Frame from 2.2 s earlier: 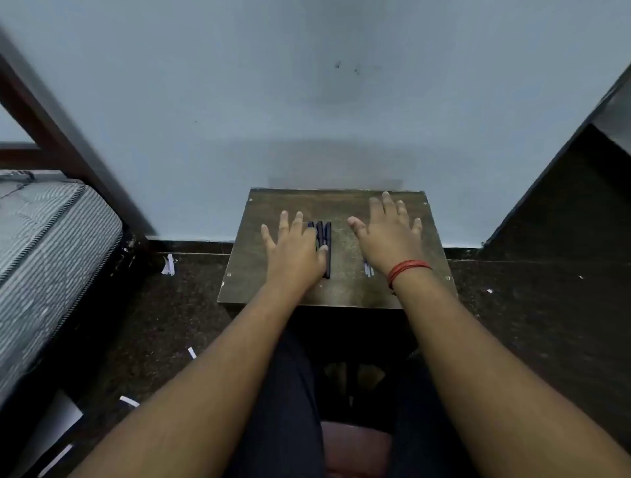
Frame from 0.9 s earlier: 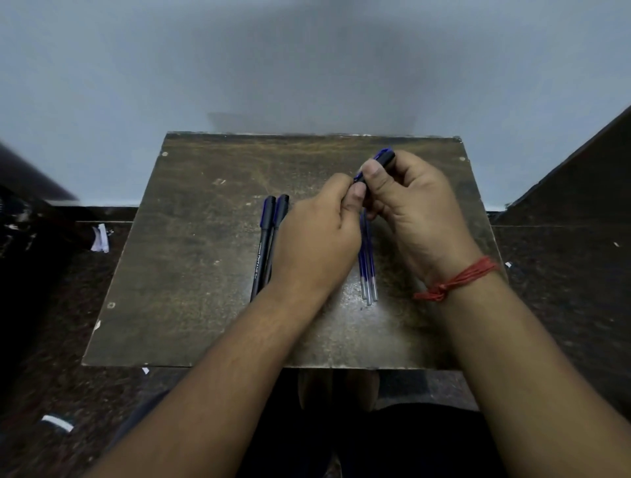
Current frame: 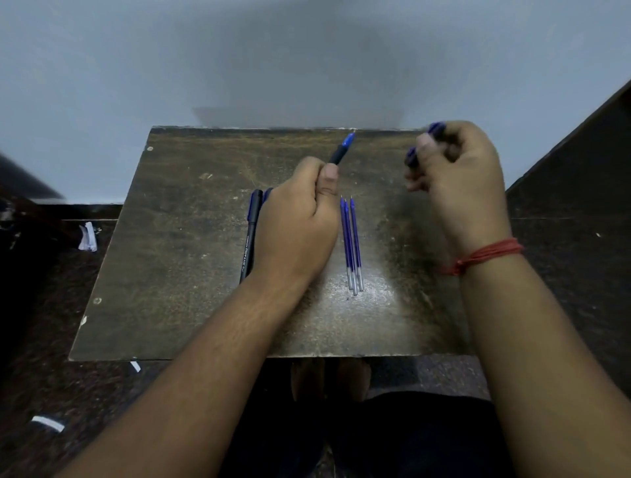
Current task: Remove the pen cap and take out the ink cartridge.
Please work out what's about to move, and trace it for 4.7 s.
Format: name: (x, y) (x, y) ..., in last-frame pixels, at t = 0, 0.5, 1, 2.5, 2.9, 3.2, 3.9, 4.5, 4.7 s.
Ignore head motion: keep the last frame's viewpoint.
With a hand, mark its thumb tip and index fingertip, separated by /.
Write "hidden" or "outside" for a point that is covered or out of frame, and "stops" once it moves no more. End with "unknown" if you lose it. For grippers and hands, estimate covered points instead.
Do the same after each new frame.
black pen barrel: (330, 166) (316, 175) (328, 181) (349, 183) stops
black pen cap with blue clip: (424, 144) (392, 206) (396, 222) stops
black pen grip with blue tip: (343, 148) (332, 150) (350, 157) (369, 164) (363, 158) (366, 160) (370, 153) stops
left hand: (329, 164)/(329, 190) (321, 172)/(323, 181) (336, 180)/(337, 186) (344, 182)/(354, 200) (339, 180)/(351, 197) (339, 181)/(353, 197) (345, 185)/(357, 192) stops
right hand: (423, 138)/(422, 138) (373, 210)/(398, 201) (388, 134)/(381, 157) (364, 163)/(375, 134) (367, 160)/(379, 135) (366, 162)/(368, 144) (370, 159)/(368, 154) (362, 151)/(373, 148) (373, 158)/(370, 140)

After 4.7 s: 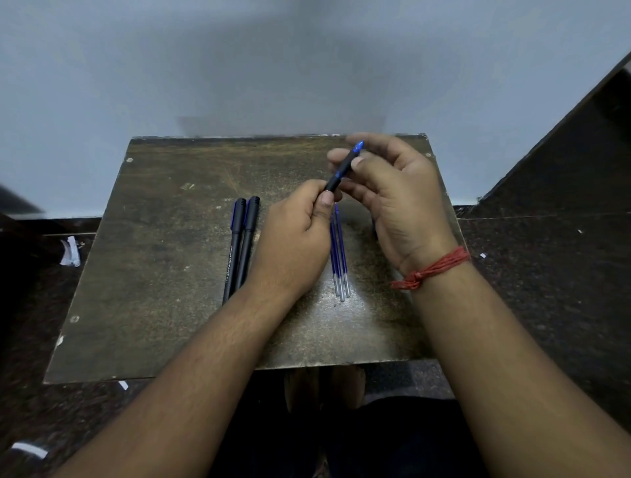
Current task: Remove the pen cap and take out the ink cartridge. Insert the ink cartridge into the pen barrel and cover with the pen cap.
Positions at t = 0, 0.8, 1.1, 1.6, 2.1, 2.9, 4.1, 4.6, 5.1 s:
black pen barrel: (330, 186) (332, 185) (331, 187) (310, 175) (307, 175) (330, 188) (321, 188) (292, 172) (296, 173)
black pen grip with blue tip: (350, 159) (361, 149) (375, 135) (397, 172) (396, 218) hidden (390, 222) stops
blue ink cartridge: hidden (343, 174) (349, 168) (326, 152) (320, 153) (352, 164) (412, 228) (407, 213) (400, 193)
left hand: (326, 191)/(339, 197) (327, 191)/(342, 196) (329, 191)/(343, 182) (306, 181)/(317, 170) (302, 180)/(316, 174) (327, 193)/(333, 187) (319, 192)/(325, 187) (293, 178)/(299, 171) (297, 180)/(303, 172)
right hand: (355, 164)/(350, 146) (361, 157)/(358, 143) (376, 145)/(379, 131) (396, 176)/(403, 173) (395, 193)/(405, 197) (351, 157)/(354, 164) (406, 197)/(415, 201) (347, 199)/(354, 201) (346, 212)/(346, 215)

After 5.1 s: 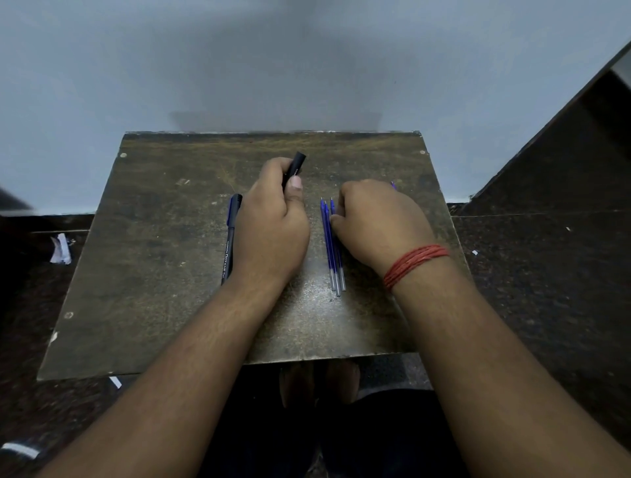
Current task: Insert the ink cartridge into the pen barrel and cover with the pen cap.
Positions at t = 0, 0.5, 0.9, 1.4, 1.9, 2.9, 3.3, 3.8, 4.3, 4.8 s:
black pen barrel: (293, 169) (295, 169) (297, 170) (296, 169) (301, 173) (315, 186) (321, 187) (318, 182) (308, 178) (308, 177)
blue ink cartridge: (338, 244) (336, 249) (344, 253) (346, 240) (362, 165) (381, 149) (347, 162) (337, 163) (330, 152) (328, 152)
left hand: (294, 175)/(299, 167) (295, 177)/(301, 171) (296, 177)/(303, 172) (296, 177)/(303, 170) (303, 180)/(308, 175) (316, 191)/(322, 185) (320, 192)/(327, 188) (316, 189)/(326, 183) (305, 185)/(318, 180) (305, 185)/(317, 184)
right hand: (342, 207)/(342, 211) (337, 212)/(341, 216) (339, 210)/(347, 218) (328, 207)/(347, 213) (371, 149)/(383, 139) (402, 141)/(413, 139) (356, 152)/(369, 145) (343, 151)/(340, 160) (381, 136)/(373, 146) (394, 204)/(394, 204)

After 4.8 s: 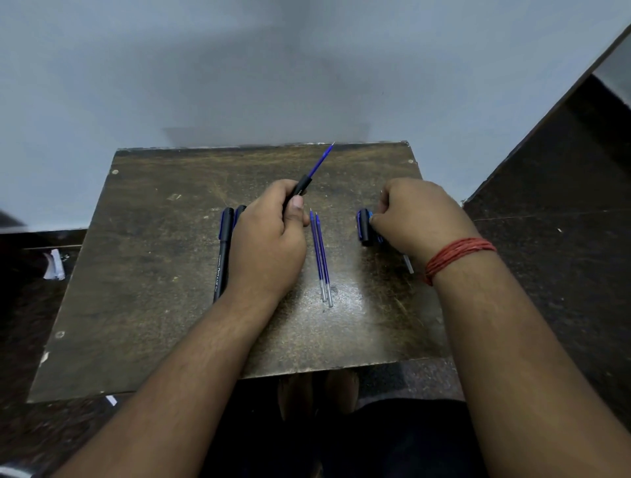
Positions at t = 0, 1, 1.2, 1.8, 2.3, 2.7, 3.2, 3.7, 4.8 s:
black pen barrel: (298, 189) (319, 202) (318, 202) (312, 199) (314, 197) (315, 196) (316, 196) stops
black pen grip with blue tip: (374, 222) (383, 148) (372, 152) (339, 167) (335, 168) (336, 167) (337, 168) (338, 167) (342, 167)
blue ink cartridge: (317, 166) (343, 178) (341, 180) hidden hidden hidden hidden hidden hidden
left hand: (295, 198)/(307, 196) (315, 208)/(326, 206) (316, 208)/(326, 206) (310, 205)/(323, 206) (310, 204)/(326, 204) (311, 204)/(324, 204) (313, 204)/(326, 204) (314, 204)/(327, 204) (316, 204)/(331, 201)
right hand: (384, 213)/(384, 213) (384, 148)/(392, 144) (372, 152)/(381, 146) (343, 167)/(346, 161) (335, 167)/(328, 160) (347, 152)/(341, 156) (345, 158)/(339, 153) (343, 160)/(336, 154) (339, 161)/(345, 164)

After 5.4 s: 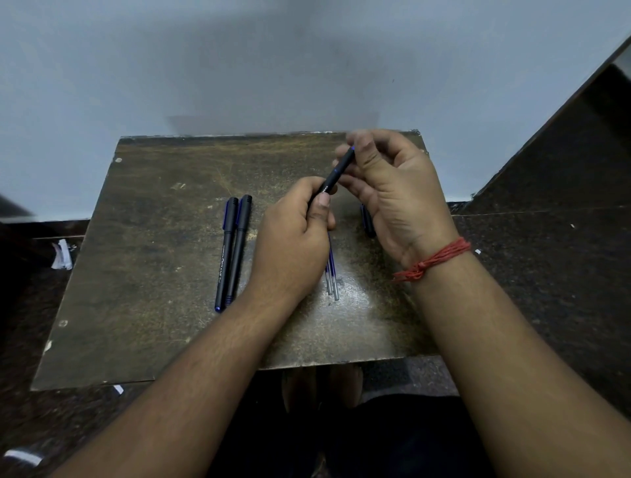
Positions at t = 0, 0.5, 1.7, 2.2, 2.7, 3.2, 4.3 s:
black pen barrel: (325, 186) (326, 185) (309, 182) (314, 188) (328, 192) (317, 194) (374, 218)
black pen cap with blue clip: (368, 222) (368, 222) (360, 206) (396, 140) (380, 146) (352, 159) (369, 158)
left hand: (323, 194)/(339, 192) (322, 193)/(338, 192) (306, 190)/(313, 193) (313, 194)/(319, 199) (321, 198)/(328, 202) (316, 199)/(326, 202) (315, 183)/(316, 187)
right hand: (353, 144)/(350, 146) (351, 150)/(341, 147) (354, 200)/(367, 195) (406, 122)/(413, 129) (389, 130)/(397, 136) (355, 148)/(369, 149) (362, 172)/(366, 173)

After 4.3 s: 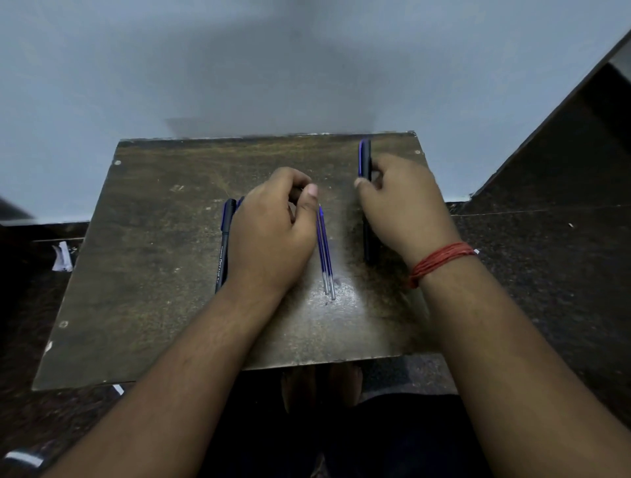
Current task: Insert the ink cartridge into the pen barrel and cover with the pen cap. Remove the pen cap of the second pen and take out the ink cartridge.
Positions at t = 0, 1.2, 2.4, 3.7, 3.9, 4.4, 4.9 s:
black pen barrel: (368, 219) (368, 268) (368, 268) (368, 268) (368, 268) (368, 268) hidden
black pen cap with blue clip: (365, 160) hidden hidden hidden hidden (361, 200) hidden
black pen barrel: hidden (231, 275) (259, 229) (317, 192) (318, 189) (287, 169) (276, 169)
black pen cap with blue clip: (241, 202) (243, 206) (251, 162) (333, 169) (334, 165) (369, 159) (325, 222)
left hand: (311, 185)/(312, 188) (250, 200)/(235, 202) (247, 146)/(255, 171) (318, 181)/(325, 213) (318, 180)/(314, 220) (285, 164)/(300, 198) (273, 164)/(294, 189)
right hand: (358, 174)/(363, 174) (327, 187)/(344, 176) (317, 178)/(326, 171) (325, 159)/(326, 172) (326, 159)/(323, 170) (372, 141)/(380, 132) (322, 212)/(338, 205)

